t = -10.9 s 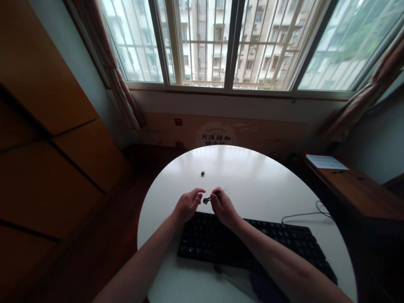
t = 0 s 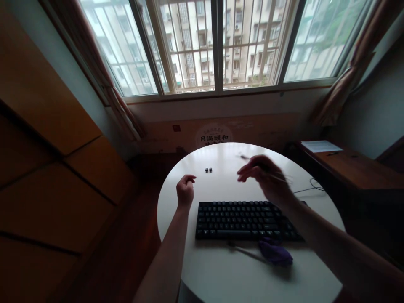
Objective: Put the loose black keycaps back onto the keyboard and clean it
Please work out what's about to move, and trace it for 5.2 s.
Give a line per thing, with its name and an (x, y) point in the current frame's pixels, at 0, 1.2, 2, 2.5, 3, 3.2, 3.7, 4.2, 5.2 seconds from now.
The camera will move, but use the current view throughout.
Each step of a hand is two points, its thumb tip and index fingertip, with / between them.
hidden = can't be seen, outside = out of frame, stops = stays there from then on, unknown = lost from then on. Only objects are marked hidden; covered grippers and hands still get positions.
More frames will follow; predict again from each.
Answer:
wire keycap puller: (264, 170) (221, 192) (226, 193) (225, 192) (226, 189) (224, 185) (226, 174) (229, 165) (226, 192)
black keycap: hidden (216, 203) (216, 198) (216, 190) (216, 188) (214, 184) (215, 170) stops
left hand: (191, 183)/(196, 179) (211, 204)/(213, 203) (212, 204)/(214, 202) (219, 192)/(221, 191) (218, 188)/(216, 183) (215, 186)/(213, 182) (205, 184)/(207, 189) (205, 185)/(207, 189) (216, 203)/(217, 202)
right hand: (244, 173)/(238, 172) (215, 191)/(219, 198) (220, 191)/(222, 201) (220, 190)/(221, 197) (217, 191)/(214, 189) (215, 187)/(214, 186) (216, 171)/(215, 169) (220, 159)/(218, 164) (221, 189)/(225, 198)

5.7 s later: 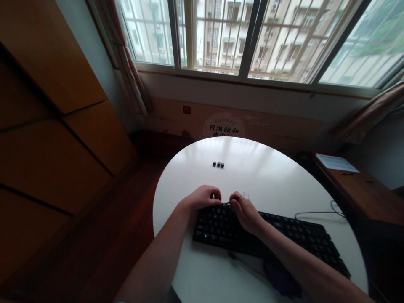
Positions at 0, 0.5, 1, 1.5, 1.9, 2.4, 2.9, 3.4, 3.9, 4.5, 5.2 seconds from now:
wire keycap puller: (236, 200) (238, 208) (239, 206) (242, 196) (244, 190) (246, 182) (244, 194) (239, 205) (246, 206) (243, 204) (251, 180)
black keycap: (225, 206) (224, 192) (222, 189) (228, 167) stops
black keycap: hidden hidden hidden hidden hidden hidden hidden (228, 208) (230, 197) (228, 188) (231, 166)
left hand: (220, 204)/(220, 203) (223, 196)/(225, 199) (220, 192)/(222, 197) (217, 181)/(216, 187) (214, 179)/(211, 189) (218, 188)/(215, 194) (223, 203)/(223, 203) (223, 203)/(223, 203) (229, 197)/(228, 199) (229, 191)/(229, 195) (216, 180)/(215, 175)
right hand: (234, 198)/(232, 203) (233, 208)/(232, 209) (231, 197)/(222, 192) (229, 170)/(227, 168) (227, 168)/(225, 166) (246, 170)/(236, 182) (241, 192)/(241, 197) (232, 207)/(233, 207) (240, 204)/(238, 205) (232, 196)/(226, 189) (233, 166)/(232, 164)

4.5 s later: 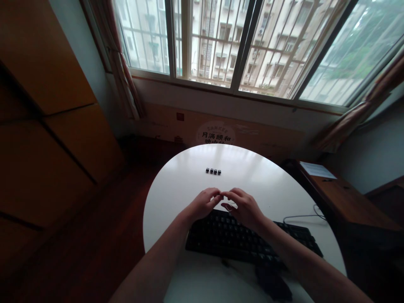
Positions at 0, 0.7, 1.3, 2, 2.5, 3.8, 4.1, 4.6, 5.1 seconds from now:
wire keycap puller: (237, 210) (244, 186) (249, 171) (242, 203) (241, 205) (252, 214) (241, 209) hidden hidden
black keycap: (222, 194) (224, 173) stops
black keycap: hidden hidden hidden hidden (233, 214) (230, 199) (226, 199) (228, 173) (227, 173)
left hand: (223, 197)/(223, 201) (210, 187)/(209, 181) (212, 192)/(213, 187) (221, 207)/(224, 199) (222, 207)/(224, 198) (231, 202)/(231, 205) (229, 199)/(230, 202) (223, 196)/(224, 193) (224, 198)/(226, 201)
right hand: (226, 202)/(220, 195) (226, 173)/(225, 171) (245, 163)/(236, 169) (243, 197)/(241, 205) (240, 201)/(240, 211) (244, 209)/(232, 202) (231, 204)/(225, 199) (229, 173)/(228, 172) (227, 175)/(226, 171)

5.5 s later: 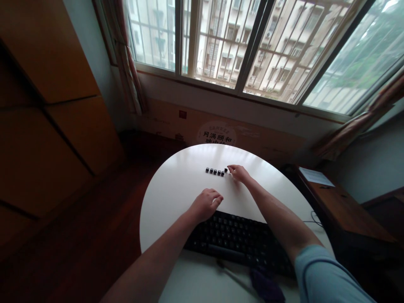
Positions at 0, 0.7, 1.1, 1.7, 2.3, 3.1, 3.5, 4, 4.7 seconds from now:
black keycap: hidden hidden hidden hidden hidden (234, 217) (234, 217) (237, 210) (228, 202)
right hand: (228, 169)/(227, 168) (228, 175)/(228, 173) (227, 178)/(227, 174) (228, 176)/(227, 175) (226, 176)/(226, 172) (243, 205)/(241, 211) (240, 208)/(239, 213) (248, 207)/(245, 214) (242, 205)/(234, 199)

